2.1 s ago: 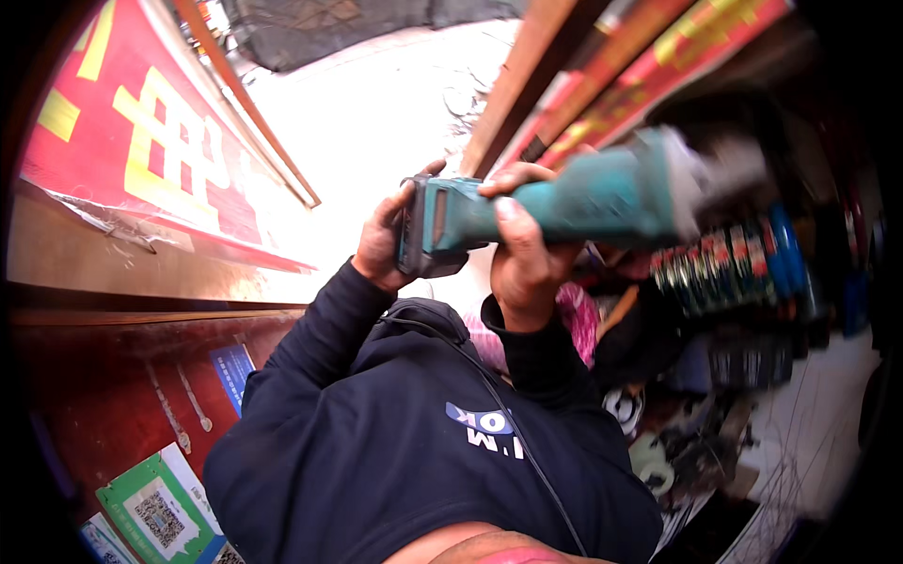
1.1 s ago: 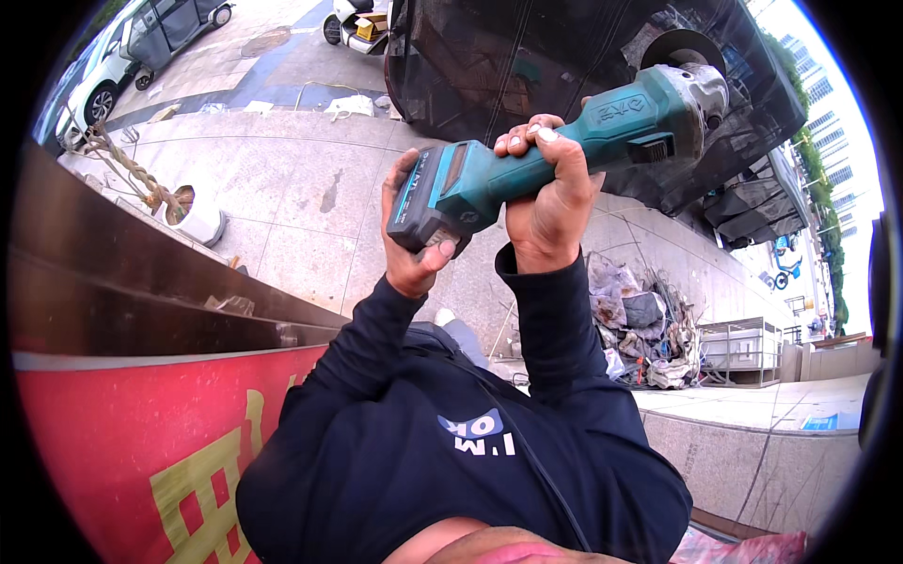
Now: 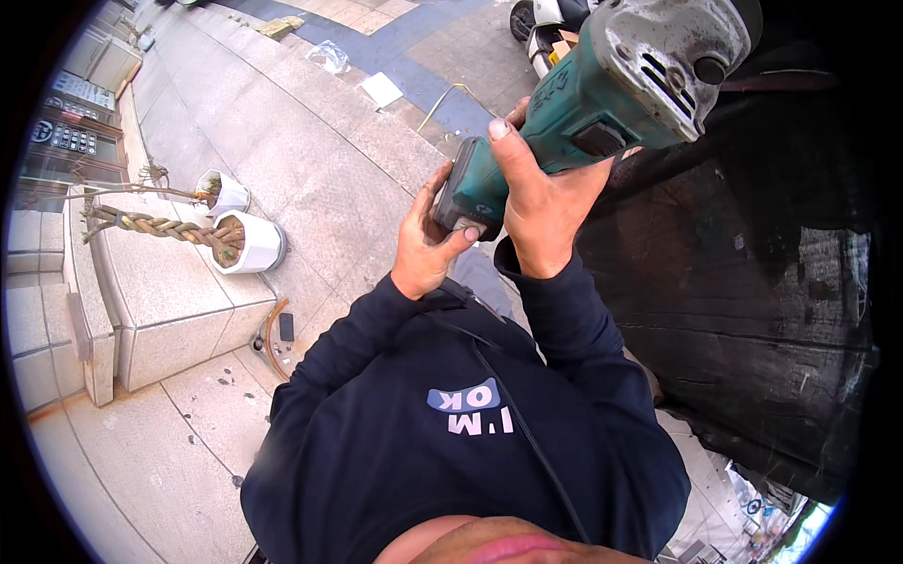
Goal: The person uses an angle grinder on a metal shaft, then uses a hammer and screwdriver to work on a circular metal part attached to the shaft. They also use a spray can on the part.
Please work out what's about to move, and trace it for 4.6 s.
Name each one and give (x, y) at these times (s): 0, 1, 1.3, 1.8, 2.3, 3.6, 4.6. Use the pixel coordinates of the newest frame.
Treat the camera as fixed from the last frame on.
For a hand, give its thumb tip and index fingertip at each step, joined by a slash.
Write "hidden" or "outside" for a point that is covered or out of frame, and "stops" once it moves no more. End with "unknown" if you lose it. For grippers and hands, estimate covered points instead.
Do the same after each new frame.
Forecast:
teal cordless angle grinder: (578, 113) (510, 11) outside outside outside (700, 74) (698, 106)
left hand: (481, 230)/(448, 166) outside outside outside outside (702, 93)/(700, 92) (708, 106)/(704, 105)
right hand: (498, 131)/(540, 105) (512, 18)/(512, 17) outside outside outside (704, 77)/(701, 77) (701, 106)/(699, 110)

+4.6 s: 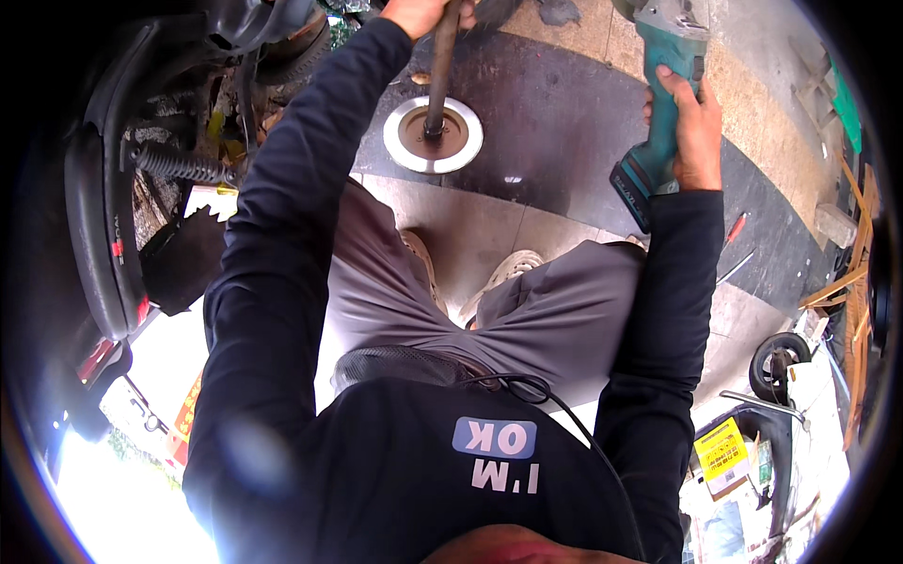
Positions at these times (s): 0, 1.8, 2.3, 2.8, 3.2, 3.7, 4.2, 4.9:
teal cordless angle grinder: (666, 96) (496, 221) (483, 208) (481, 180) (480, 168) (474, 165) (473, 167) (484, 166)
metal axle shaft with round hub: (439, 85) hidden hidden (504, 111) outside outside outside outside
right hand: (662, 70)/(662, 73) (567, 186)/(581, 158) (561, 171)/(576, 141) (557, 180)/(580, 152) (560, 190)/(583, 148) (558, 190)/(583, 161) (559, 194)/(579, 160) (567, 193)/(585, 159)

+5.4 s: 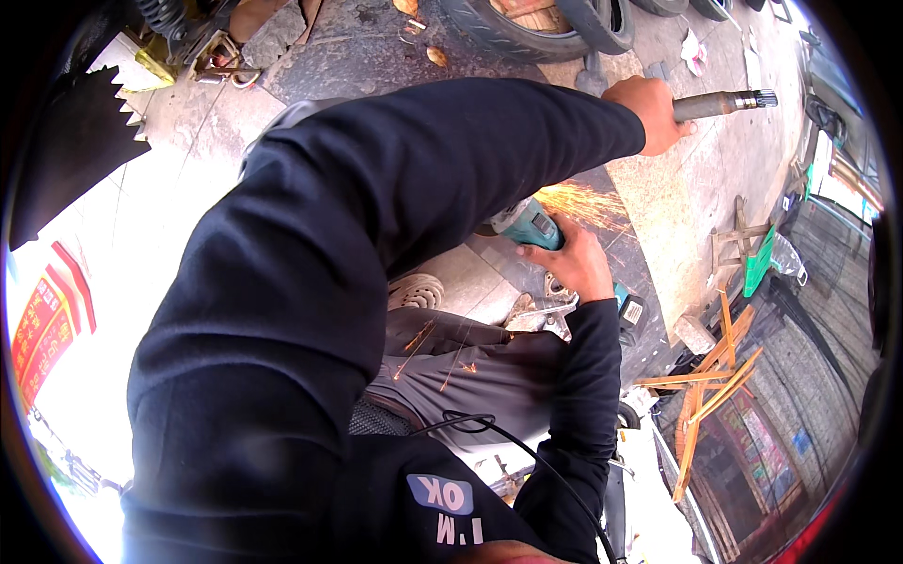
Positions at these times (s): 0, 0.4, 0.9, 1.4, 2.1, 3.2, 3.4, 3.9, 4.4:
teal cordless angle grinder: (535, 227) (552, 227) (637, 295) (605, 237) (623, 244) stops
metal axle shaft with round hub: (691, 107) (691, 107) (569, 165) (467, 82) (388, 116) (417, 119) (429, 122) (435, 125) (443, 129)
large red-handled screwdriver: hidden hidden hidden (585, 287) (585, 287) (598, 303) (608, 286) (575, 209) (569, 203)
left hand: (690, 135)/(656, 124) (688, 133)/(653, 124) (664, 112)/(640, 110) outside outside/(397, 8) (414, 20)/(411, 33) (426, 27)/(419, 40) (425, 34)/(402, 41) (435, 41)/(412, 56)
right hand: (524, 253)/(546, 224) (538, 250)/(560, 229) (623, 266)/(607, 271) (559, 205)/(580, 209) (602, 216)/(616, 217) (591, 326)/(608, 318) (599, 309)/(613, 299) (569, 206)/(585, 206) (567, 201)/(581, 202)

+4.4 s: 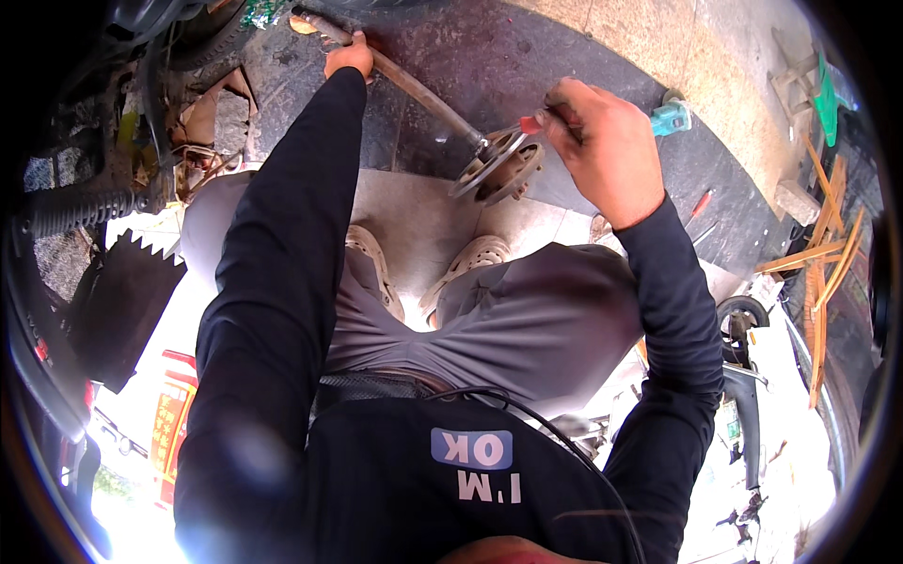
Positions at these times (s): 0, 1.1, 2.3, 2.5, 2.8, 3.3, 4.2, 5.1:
metal axle shaft with round hub: (423, 96) (449, 102) (448, 104) (450, 105) (446, 100) (405, 78) stops
large red-handled screwdriver: (526, 127) (555, 116) (549, 108) (550, 109) (561, 107) (547, 77) (519, 79) (564, 99)
wooden-handled hammer: hidden hidden hidden hidden hidden hidden (622, 324) (696, 125)
left hand: (359, 29)/(355, 50) (441, 71)/(450, 40) (422, 94)/(434, 82) (420, 94)/(434, 81) (416, 93)/(434, 80) (533, 108)/(520, 76) (515, 93)/(507, 80) (561, 116)/(555, 93)
right hand: (545, 117)/(563, 110) (573, 106)/(583, 101) (562, 97)/(573, 94) (554, 94)/(569, 89) (562, 94)/(574, 90) (540, 88)/(550, 55) (606, 335)/(609, 324) (713, 164)/(694, 159)

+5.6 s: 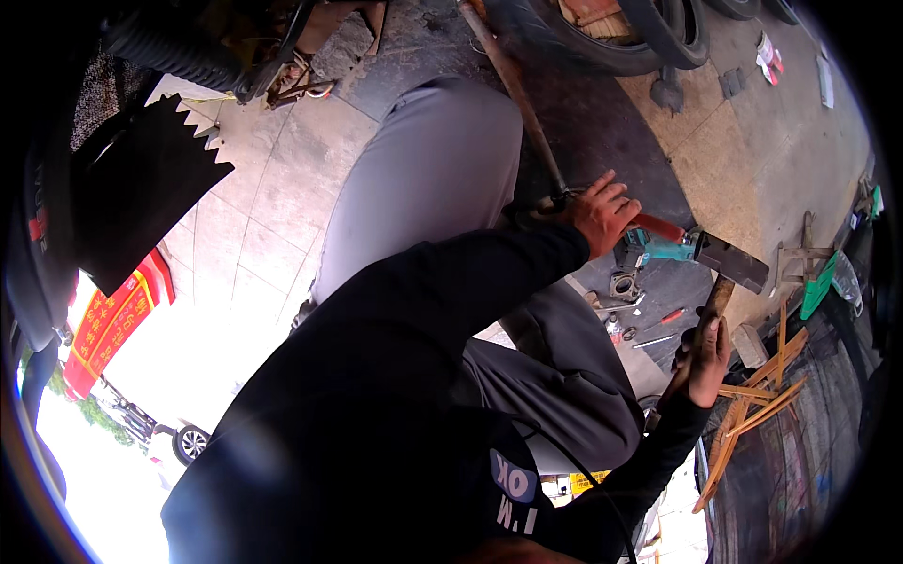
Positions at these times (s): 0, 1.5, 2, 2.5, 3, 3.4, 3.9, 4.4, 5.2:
large red-handled screwdriver: (645, 223) (641, 221) (638, 220) (638, 210) (635, 199) (574, 181) (540, 162) (557, 173) (556, 183)
wooden-handled hammer: (721, 293) (756, 314) (740, 310) (728, 296) (725, 287) (733, 295) (739, 291) (653, 251) (646, 244)
left hand: (631, 227)/(637, 208) (628, 226)/(629, 212) (629, 228)/(631, 214) (631, 215)/(629, 201) (631, 208)/(628, 193) (586, 188)/(573, 180) (565, 176)/(555, 171) (584, 190)/(573, 188) (582, 200)/(571, 191)
right hand: (716, 318)/(701, 313) (744, 336)/(738, 317) (729, 340)/(725, 320) (712, 328)/(722, 306) (710, 324)/(722, 297) (716, 331)/(730, 303) (714, 325)/(736, 294) (644, 305)/(677, 261) (639, 296)/(668, 248)

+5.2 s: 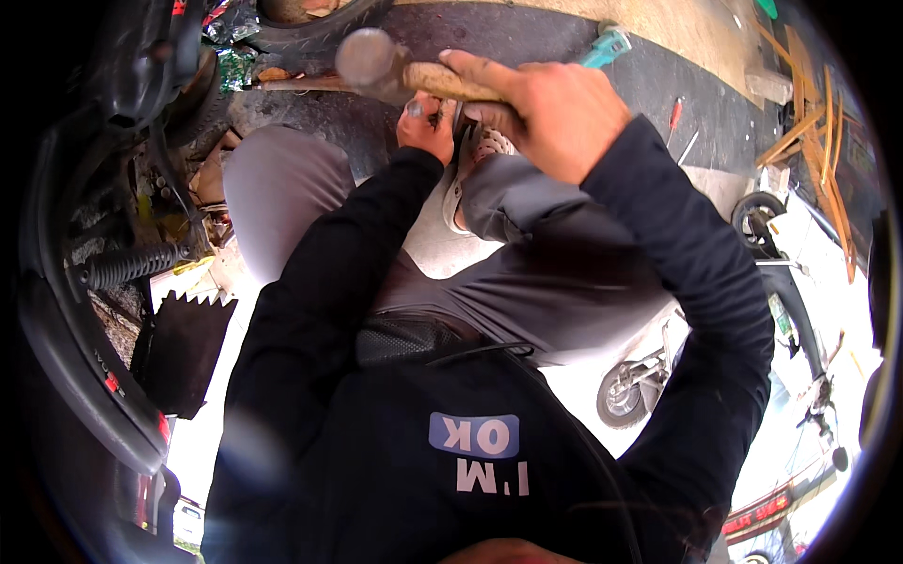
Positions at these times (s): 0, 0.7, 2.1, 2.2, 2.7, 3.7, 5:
large red-handled screwdriver: (422, 111) (402, 92) (408, 89) (403, 75) (409, 40) (453, 26) (516, 68)
wooden-handled hammer: (430, 79) (500, 31) (531, 25) (536, 30) (537, 33) (516, 2) hidden
left hand: (451, 101)/(440, 103) (426, 82)/(420, 90) (439, 79)/(434, 84) (436, 63)/(431, 66) (441, 29)/(436, 38) (482, 29)/(463, 26) (500, 78)/(495, 43)
right hand: (488, 113)/(453, 58) (537, 88)/(533, 25) (557, 64)/(561, 20) (558, 70)/(561, 30) (555, 62)/(560, 29) (542, 36)/outside (528, 91)/(527, 64)

